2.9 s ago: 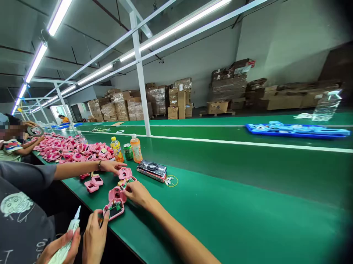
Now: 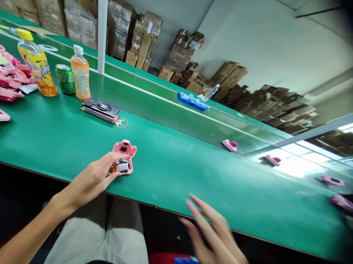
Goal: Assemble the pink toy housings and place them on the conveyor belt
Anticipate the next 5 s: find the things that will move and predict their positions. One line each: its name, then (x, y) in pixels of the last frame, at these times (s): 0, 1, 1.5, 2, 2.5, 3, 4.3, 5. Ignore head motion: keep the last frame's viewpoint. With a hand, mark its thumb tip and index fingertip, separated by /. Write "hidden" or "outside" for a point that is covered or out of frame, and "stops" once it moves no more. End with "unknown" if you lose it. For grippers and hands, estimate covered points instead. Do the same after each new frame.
pink toy camera housing: (124, 158) (120, 160) (121, 157) (123, 165) (101, 170) (100, 164) (119, 184) (162, 158)
left hand: (118, 172)/(126, 163) (115, 162)/(118, 167) (121, 174)/(125, 166) (120, 178)/(128, 167) (90, 153)/(104, 145) (91, 147)/(107, 144) (122, 163)/(120, 154) (117, 166)/(111, 145)
right hand: (187, 219)/(183, 201) (137, 171)/(120, 166) (136, 176)/(126, 168) (99, 143)/(117, 140) (111, 159)/(102, 150) (114, 164)/(125, 156) (133, 175)/(134, 168) (164, 163)/(168, 159)

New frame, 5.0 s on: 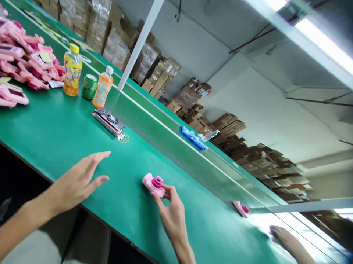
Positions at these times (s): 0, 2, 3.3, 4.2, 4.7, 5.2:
pink toy camera housing: (154, 185) (229, 172) stops
pink toy camera housing: hidden outside outside (107, 152) (127, 173) (118, 184)
left hand: (107, 179)/(109, 156) (96, 160)/(92, 144) (75, 154)/(79, 153) (101, 162)/(99, 151) (102, 178)/(101, 165) (106, 166)/(105, 172)

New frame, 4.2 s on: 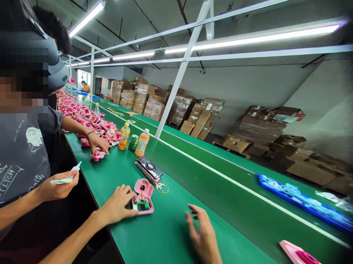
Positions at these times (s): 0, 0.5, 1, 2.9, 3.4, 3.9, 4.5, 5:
pink toy camera housing: (143, 198) (164, 230) (155, 243) (150, 229) (147, 225) (151, 228) stops
left hand: (138, 209)/(138, 197) (139, 230)/(139, 213) (143, 214)/(142, 223) (145, 226)/(155, 218) (145, 220)/(154, 210) (143, 217)/(143, 224) (140, 237)/(152, 233) (143, 242)/(149, 221)
right hand: (186, 212)/(186, 203) (146, 214)/(143, 209) (145, 205)/(145, 209) unknown

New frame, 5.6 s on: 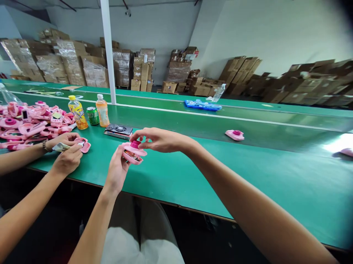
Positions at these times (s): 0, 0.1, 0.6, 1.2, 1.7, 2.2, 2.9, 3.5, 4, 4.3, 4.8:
pink toy camera housing: (133, 153) (135, 154) hidden (133, 155) hidden (119, 152) (117, 149) (126, 144) (160, 133) (173, 129) (189, 124)
left hand: (120, 145)/(130, 143) (123, 143)/(132, 143) (129, 144)/(131, 141) (130, 148)/(133, 144) (129, 148)/(131, 145) (129, 152)/(127, 150) (129, 155)/(132, 156) (130, 165)/(127, 156) (134, 196)/(130, 175) stops
right hand: (139, 146)/(130, 144) (138, 144)/(128, 143) (134, 158)/(138, 154) (131, 159)/(134, 150) (133, 161)/(138, 151) (137, 163)/(139, 161) (141, 165)/(142, 165) (155, 150)/(156, 144) unknown

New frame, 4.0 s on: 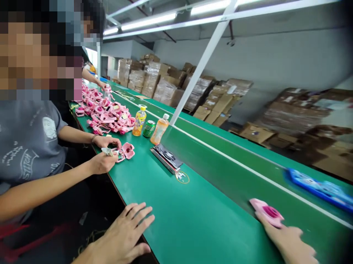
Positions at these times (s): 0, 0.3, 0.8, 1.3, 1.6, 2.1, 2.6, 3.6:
pink toy camera housing: (263, 233) (297, 243) (346, 258) stops
left hand: (150, 247)/(157, 216) (153, 249)/(156, 217) (151, 245)/(155, 216) (149, 242)/(156, 214) (149, 241)/(156, 215) (154, 245)/(157, 215) (133, 216)/(138, 204) (166, 200)/(169, 196)

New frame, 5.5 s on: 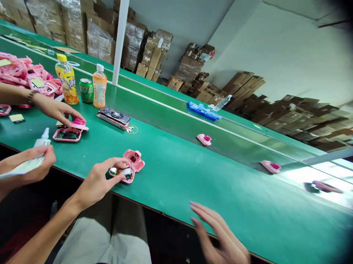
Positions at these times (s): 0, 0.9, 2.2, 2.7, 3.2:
pink toy camera housing: (129, 166) (123, 172) (135, 183) (137, 199) (146, 185)
left hand: (126, 173)/(128, 162) (122, 170)/(125, 174) (124, 188)/(125, 171) (109, 163)/(115, 153) (124, 158)/(127, 151)
right hand: (175, 210)/(170, 196) (136, 182)/(124, 180) (123, 158)/(133, 161) (128, 162)/(113, 158) (133, 172)/(134, 163)

